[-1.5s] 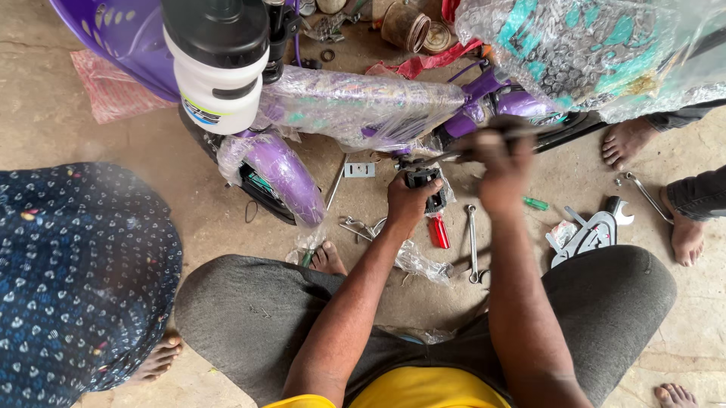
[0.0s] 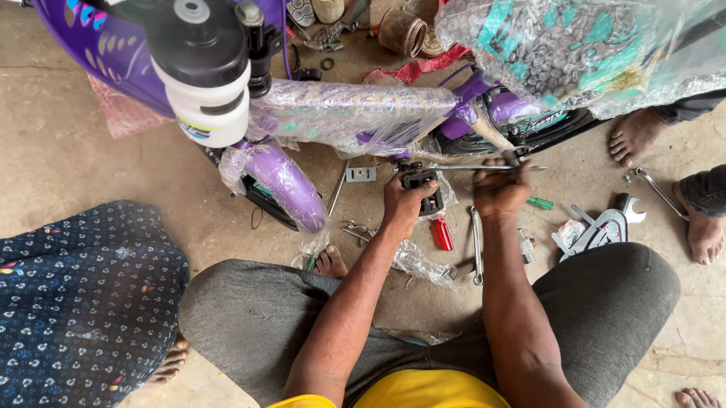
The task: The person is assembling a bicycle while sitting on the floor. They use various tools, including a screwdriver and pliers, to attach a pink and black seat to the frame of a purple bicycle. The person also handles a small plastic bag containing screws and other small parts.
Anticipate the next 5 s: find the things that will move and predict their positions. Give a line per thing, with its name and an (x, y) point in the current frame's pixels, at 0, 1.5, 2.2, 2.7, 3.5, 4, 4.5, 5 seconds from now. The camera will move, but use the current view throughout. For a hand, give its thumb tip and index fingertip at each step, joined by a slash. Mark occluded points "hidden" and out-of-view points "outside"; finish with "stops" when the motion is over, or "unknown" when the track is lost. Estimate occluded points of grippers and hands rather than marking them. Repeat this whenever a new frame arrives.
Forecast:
purple bicycle wrapped in plastic: (361, 116) (361, 116) (363, 131) (373, 131) (370, 135) (365, 147) (357, 158) (362, 136)
black pedal with orange reflector: (423, 190) (420, 192) (432, 197) (443, 182) (447, 190) (441, 193) (443, 185) (428, 204)
long dark flat spanner: (474, 168) (365, 187) (481, 183) (443, 194) (392, 185) (387, 189) (401, 187) (385, 194)
left hand: (435, 186)/(427, 176) (427, 193)/(415, 194) (452, 193)/(447, 191) (401, 218)/(402, 207) (460, 191)/(452, 190) (454, 189)/(442, 193) (452, 185)/(445, 186) (440, 198)/(435, 199)
right hand: (529, 164)/(504, 158) (339, 203)/(352, 189) (453, 181)/(464, 177) (421, 196)/(420, 190) (353, 202)/(351, 196) (357, 188)/(364, 192) (351, 198)/(347, 183) (340, 208)/(339, 207)

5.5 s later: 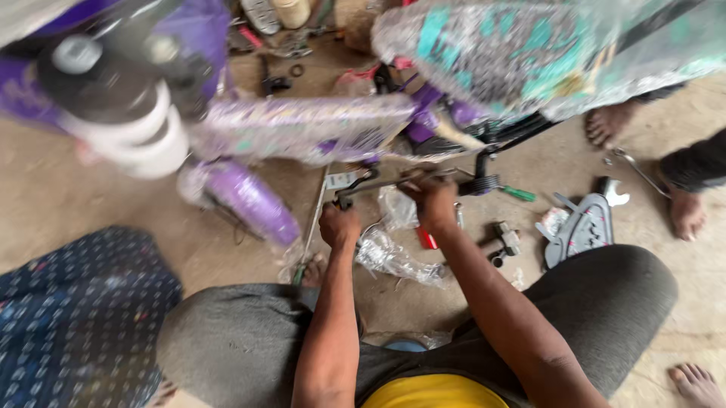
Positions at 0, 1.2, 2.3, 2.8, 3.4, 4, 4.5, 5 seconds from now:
purple bicycle wrapped in plastic: (329, 127) (355, 135) (334, 134) (349, 151) (344, 142) (348, 151) (339, 153) (336, 138)
black pedal with orange reflector: (341, 205) (442, 187) (415, 177) (429, 188) (429, 174) (438, 165) (428, 167) (433, 173)
long dark flat spanner: (397, 182) (499, 162) (393, 162) (349, 199) (378, 180) (387, 171) (392, 177) (368, 178)
left hand: (350, 204)/(341, 208) (456, 182)/(449, 181) (441, 185)/(431, 184) (449, 185)/(437, 195) (365, 197)/(359, 193) (388, 178)/(368, 167) (384, 195)/(376, 201) (366, 192)/(352, 189)
right hand: (421, 173)/(415, 170) (485, 132)/(483, 139) (383, 180)/(382, 175) (307, 221)/(300, 200) (408, 180)/(425, 178) (424, 174)/(439, 159) (414, 188)/(420, 185) (418, 175)/(424, 176)

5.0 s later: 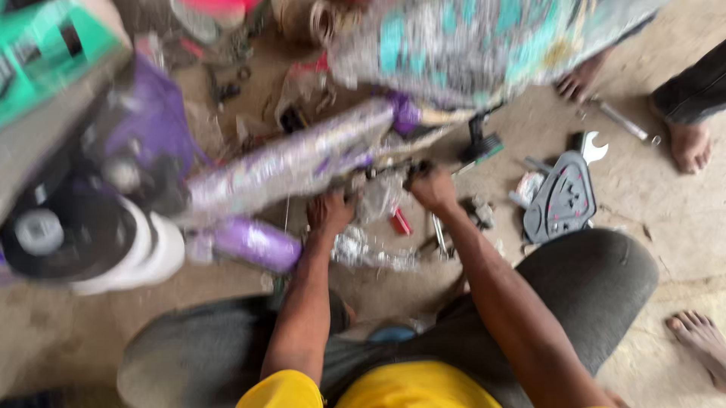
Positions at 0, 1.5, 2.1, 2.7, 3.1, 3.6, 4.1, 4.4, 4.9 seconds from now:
purple bicycle wrapped in plastic: (318, 153) (315, 147) (315, 147) (319, 154) (320, 159) (305, 177) (306, 147) (308, 144) (326, 147)
black pedal with orange reflector: (423, 173) (417, 186) (419, 183) (419, 182) (418, 182) (419, 179) (410, 176) (408, 181) (422, 186)
long dark flat spanner: (357, 188) (371, 230) (380, 196) (388, 188) (384, 202) (380, 205) (358, 184) (357, 217) (397, 241)
left hand: (358, 203)/(343, 201) (376, 222)/(369, 226) (374, 218)/(370, 204) (389, 194)/(388, 188) (381, 211)/(376, 215) (381, 197)/(375, 199) (345, 200)/(340, 200) (354, 236)/(344, 234) (357, 147)/(325, 126)
right hand: (407, 179)/(414, 177) (372, 237)/(364, 232) (413, 198)/(433, 172) (408, 194)/(426, 174) (418, 200)/(426, 198) (412, 187)/(416, 173) (410, 188)/(411, 181) (400, 191)/(410, 185) (409, 191)/(412, 194)

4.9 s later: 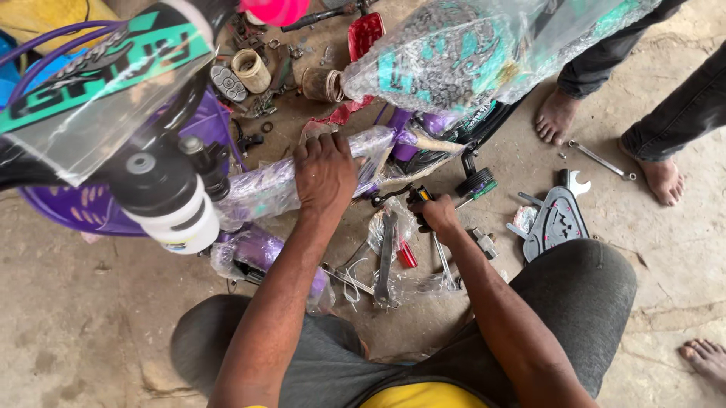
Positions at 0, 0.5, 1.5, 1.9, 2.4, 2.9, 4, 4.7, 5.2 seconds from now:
purple bicycle wrapped in plastic: (335, 164) (329, 157) (330, 147) (327, 154) (325, 162) (323, 170) stops
black pedal with orange reflector: (422, 197) (352, 230) (346, 236) stops
dark grey and pink plastic guard with metal brackets: (556, 224) (556, 224) (556, 224) (582, 227) (588, 230) (503, 183) (455, 224) (422, 219) (424, 220)
large metal scissors: (576, 263) (576, 263) (576, 263) (576, 263) (576, 263) (576, 263) (566, 257) (461, 277) (459, 275)
left hand: (361, 158)/(334, 141) (356, 150)/(332, 121) (480, 179)/(479, 155) (466, 176)/(466, 158) (471, 196)/(468, 182) (508, 216)/(496, 217) (437, 217)/(430, 215) (403, 226)/(399, 217) (405, 228)/(405, 216)
right hand: (411, 205)/(414, 208) (346, 245)/(349, 239) (517, 224)/(524, 221) (549, 247)/(561, 245) (561, 233)/(571, 238) (477, 226)/(484, 218) (598, 228)/(589, 236) (443, 259)/(437, 230) (437, 259)/(430, 227)

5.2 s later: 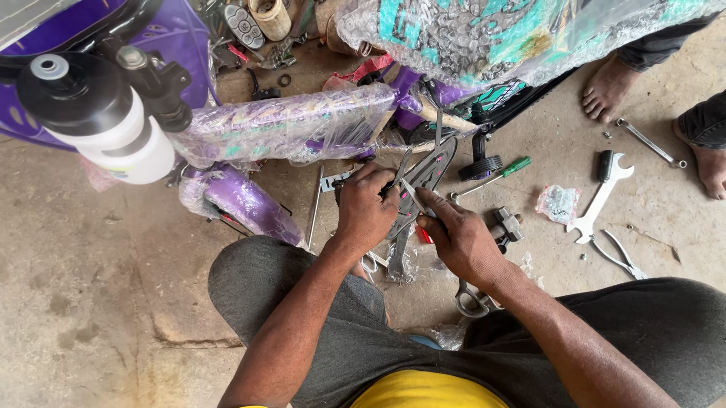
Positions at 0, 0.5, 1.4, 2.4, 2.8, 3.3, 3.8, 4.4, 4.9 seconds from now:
dark grey and pink plastic guard with metal brackets: (420, 187) (421, 184) (431, 165) (444, 170) (451, 179) (459, 176) (448, 197) (427, 193) (422, 192)
large metal scissors: (451, 249) (449, 228) (456, 227) (459, 228) (462, 229) (486, 273) (519, 211) (485, 209) (483, 208)
left hand: (393, 188)/(394, 176) (396, 187)/(396, 172) (397, 180)/(403, 157) (401, 184)/(404, 167) (406, 189)/(410, 171) (410, 191)/(415, 173) (403, 181)/(400, 176) (417, 181)/(389, 148) (420, 173)/(412, 173)
right hand: (421, 222)/(418, 188) (423, 221)/(418, 190) (423, 211)/(428, 183) (418, 205)/(420, 203) (430, 209)/(433, 196) (431, 203)/(425, 215) (503, 157)/(517, 155) (452, 184)/(452, 184) (471, 188)/(465, 171)

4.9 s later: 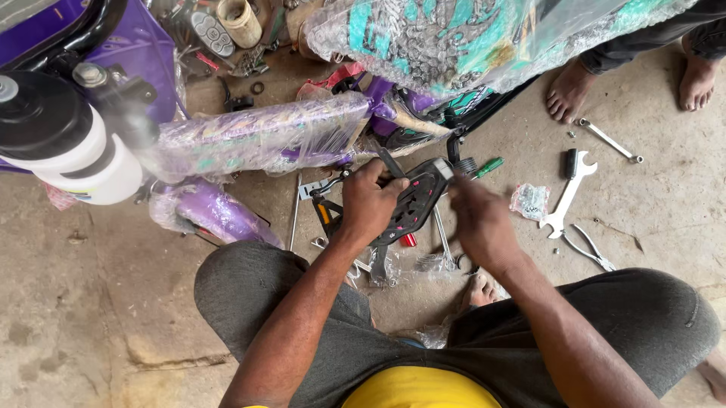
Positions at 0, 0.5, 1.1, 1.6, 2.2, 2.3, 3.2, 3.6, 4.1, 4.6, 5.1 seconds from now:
dark grey and pink plastic guard with metal brackets: (408, 204) (412, 202) (414, 201) (416, 209) (413, 217) (412, 217) (429, 222) (418, 218) (420, 240) (434, 218) (420, 206)
large metal scissors: (467, 221) (448, 229) (457, 270) (461, 274) (464, 276) (463, 274) (482, 245) (454, 266) (446, 314) (452, 281) (440, 266)
left hand: (406, 183)/(398, 184) (409, 188)/(400, 185) (407, 191)/(409, 174) (413, 203)/(412, 186) (415, 203)/(419, 190) (412, 205)/(417, 189) (417, 187)/(404, 165) (407, 213)/(406, 215) (398, 236)/(394, 226) (402, 221)/(406, 203) (399, 221)/(403, 205)
right hand: (456, 197)/(450, 180) (427, 208)/(426, 195) (426, 199)/(424, 200) (428, 210)/(427, 220) (434, 209)/(425, 224) (428, 215)/(423, 228) (450, 220)/(458, 217) (424, 248)/(429, 231) (444, 237)/(432, 241) (413, 234)/(412, 234) (415, 234)/(417, 233)

